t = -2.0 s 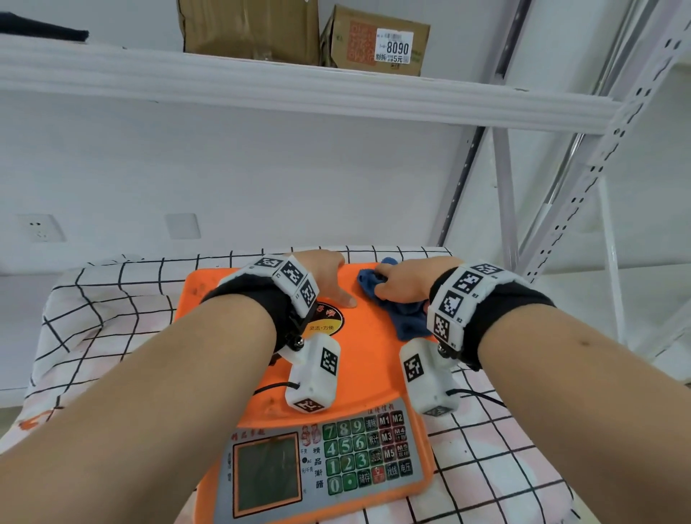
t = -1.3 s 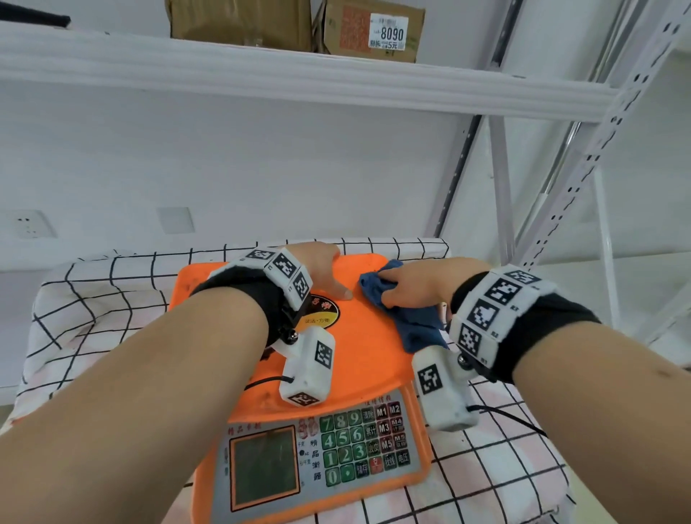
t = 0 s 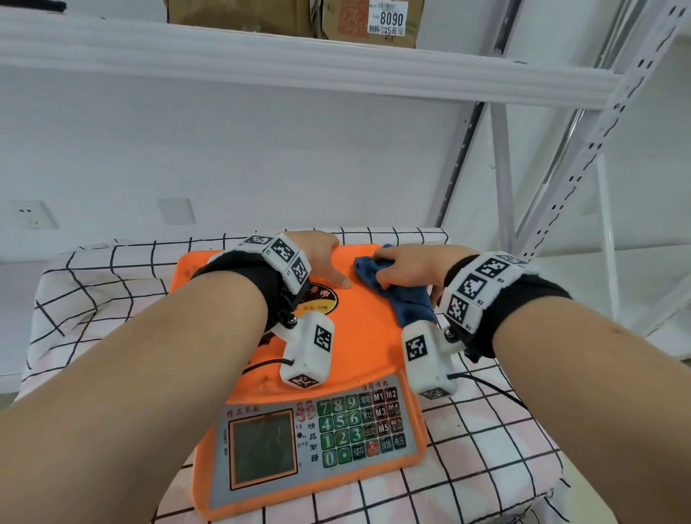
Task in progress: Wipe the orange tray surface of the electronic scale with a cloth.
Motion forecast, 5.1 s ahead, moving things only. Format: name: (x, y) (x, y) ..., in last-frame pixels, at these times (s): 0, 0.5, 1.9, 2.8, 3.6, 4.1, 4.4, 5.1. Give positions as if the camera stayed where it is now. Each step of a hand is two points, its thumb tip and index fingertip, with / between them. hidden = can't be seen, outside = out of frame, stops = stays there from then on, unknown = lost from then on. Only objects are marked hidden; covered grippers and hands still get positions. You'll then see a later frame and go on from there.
blue cloth: (402, 294) (403, 300) (393, 284) (381, 269) (413, 309) (385, 274) (391, 280) (416, 315)
left hand: (351, 280)/(335, 246) (353, 282)/(334, 245) (350, 281)/(334, 250) (349, 280)/(333, 248) (350, 281)/(335, 248) (349, 281)/(333, 250) (350, 281)/(334, 248) (353, 283)/(331, 260)
right hand: (381, 281)/(373, 270) (389, 283)/(383, 282) (381, 271)/(368, 268) (375, 268)/(375, 265) (398, 288)/(398, 305) (384, 264)/(380, 267) (390, 270)/(385, 278) (383, 295)/(403, 306)

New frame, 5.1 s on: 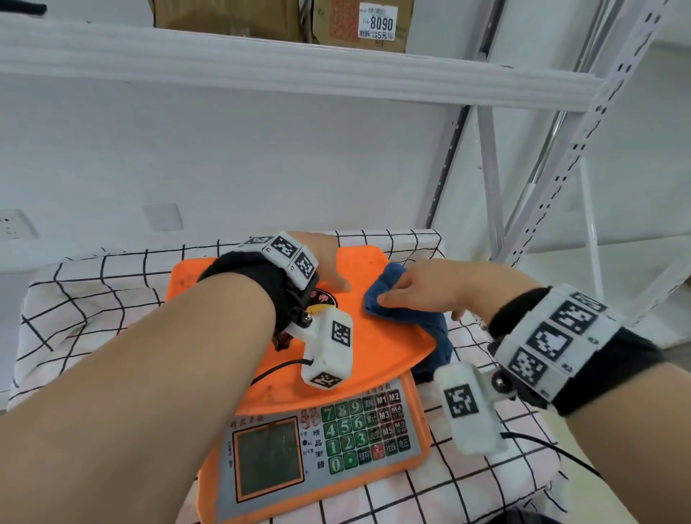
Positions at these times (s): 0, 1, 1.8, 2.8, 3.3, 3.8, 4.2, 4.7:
blue cloth: (416, 318) (375, 271) (403, 295) (384, 279) (384, 273) stops
left hand: (351, 287)/(328, 264) (352, 290)/(328, 258) (355, 291)/(330, 255) stops
right hand: (382, 298)/(402, 309) (367, 254)/(365, 266) (390, 288)/(394, 287) (372, 258)/(383, 262) (366, 260)/(383, 264) (374, 262)/(385, 261) (365, 254)/(387, 255) (369, 254)/(388, 255)

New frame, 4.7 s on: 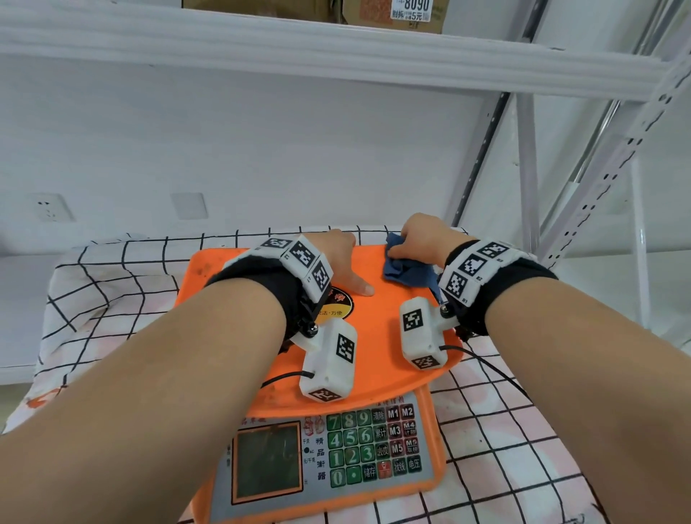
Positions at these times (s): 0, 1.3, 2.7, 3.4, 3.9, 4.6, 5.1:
blue cloth: (407, 268) (411, 276) (422, 295) (409, 272) (402, 271) (403, 266) (386, 264)
left hand: (373, 289)/(349, 245) (372, 290)/(349, 247) (376, 290)/(343, 267) (373, 288)/(349, 265) (375, 288)/(355, 260) (372, 288)/(346, 262) (372, 290)/(349, 263)
right hand: (391, 251)/(411, 253) (404, 250)/(418, 261) (413, 262)/(418, 272) (390, 254)/(414, 260) (391, 249)/(405, 256) (383, 251)/(393, 236) (373, 250)/(381, 245)

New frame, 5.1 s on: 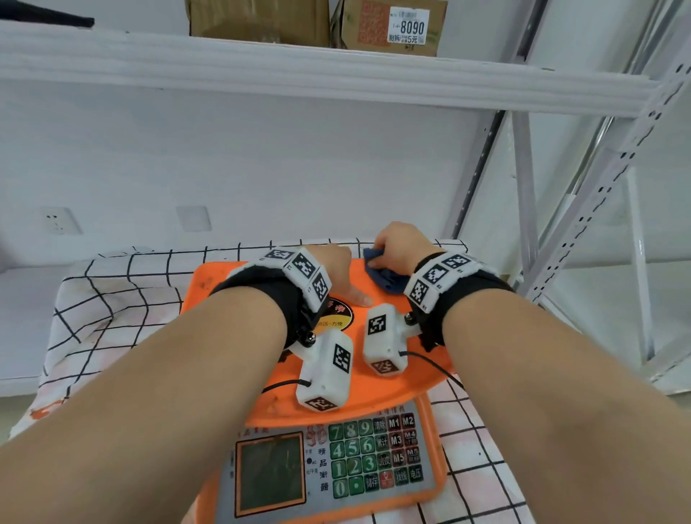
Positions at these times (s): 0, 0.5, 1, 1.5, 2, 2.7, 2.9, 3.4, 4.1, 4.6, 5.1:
blue cloth: (384, 276) (396, 267) (397, 299) (386, 299) (413, 328) (406, 390) (383, 366) (386, 408) (345, 433) (327, 445) (380, 438)
left hand: (370, 302)/(348, 275) (370, 301)/(343, 269) (368, 301)/(353, 273) (362, 294)/(342, 276) (359, 287)/(329, 270) (196, 330)/(193, 339) (177, 331)/(183, 346) (173, 332)/(181, 362) (163, 384)/(195, 370) (159, 385)/(196, 373) (164, 377)/(194, 371)
right hand: (372, 262)/(380, 257) (386, 240)/(385, 253) (395, 281)/(385, 277) (393, 306)/(385, 290) (421, 325)/(402, 313) (406, 361)/(413, 386) (402, 357)/(401, 378) (339, 370)/(373, 397) (271, 430)/(276, 399) (262, 425)/(289, 446) (324, 390)/(343, 429)

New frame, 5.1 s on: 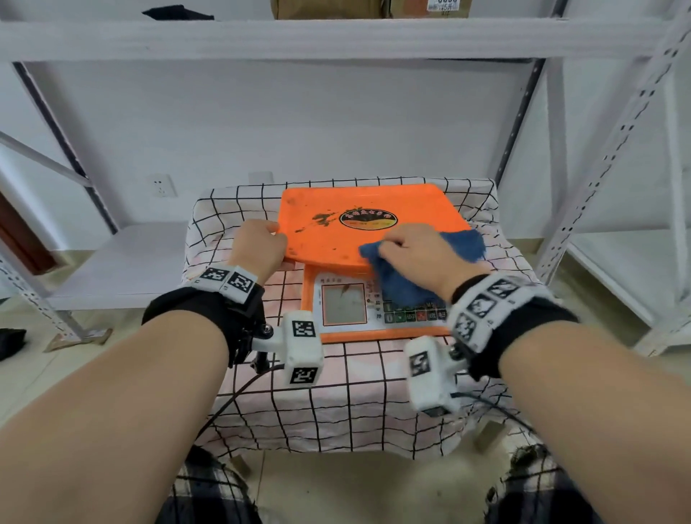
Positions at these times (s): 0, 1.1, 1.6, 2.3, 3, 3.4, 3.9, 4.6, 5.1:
blue cloth: (417, 271) (372, 255) (359, 255) (364, 251) (383, 261) (396, 260) (375, 266) (368, 279) (347, 261)
left hand: (277, 240)/(294, 239) (277, 230)/(280, 233) (276, 222)/(281, 234) (276, 223)/(286, 236) (273, 231)/(284, 238) (274, 233)/(285, 241) (277, 238)/(283, 246) (279, 242)/(277, 252) (278, 244)/(279, 252)
right hand: (380, 245)/(392, 262) (342, 247)/(358, 250) (340, 248)/(344, 252) (347, 239)/(340, 242) (360, 243)/(346, 248) (357, 258)/(345, 261) (344, 271)/(335, 269) (324, 270)/(326, 266) (286, 257)/(286, 260)

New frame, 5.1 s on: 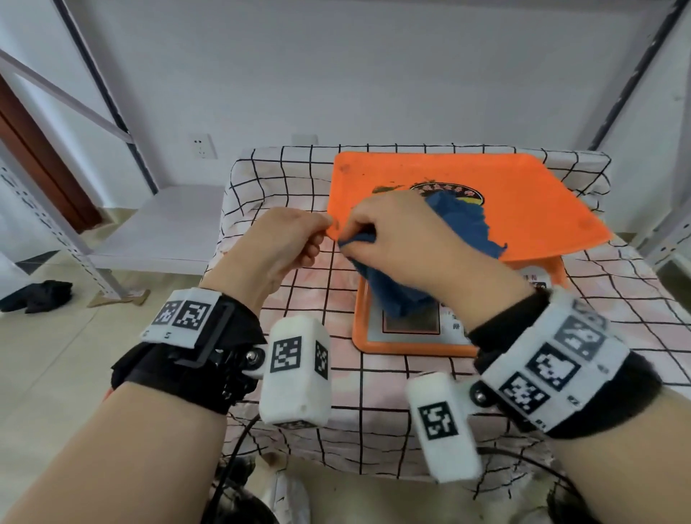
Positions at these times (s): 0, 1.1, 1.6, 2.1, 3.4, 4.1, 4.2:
blue cloth: (422, 252) (483, 237) (457, 222) (447, 223) (438, 207) (416, 217) (417, 214)
right hand: (343, 240)/(341, 242) (412, 246)/(426, 262) (398, 232)/(407, 242) (396, 215)/(392, 223) (341, 209)/(344, 216) (338, 228)/(343, 232) (338, 220)/(339, 227)

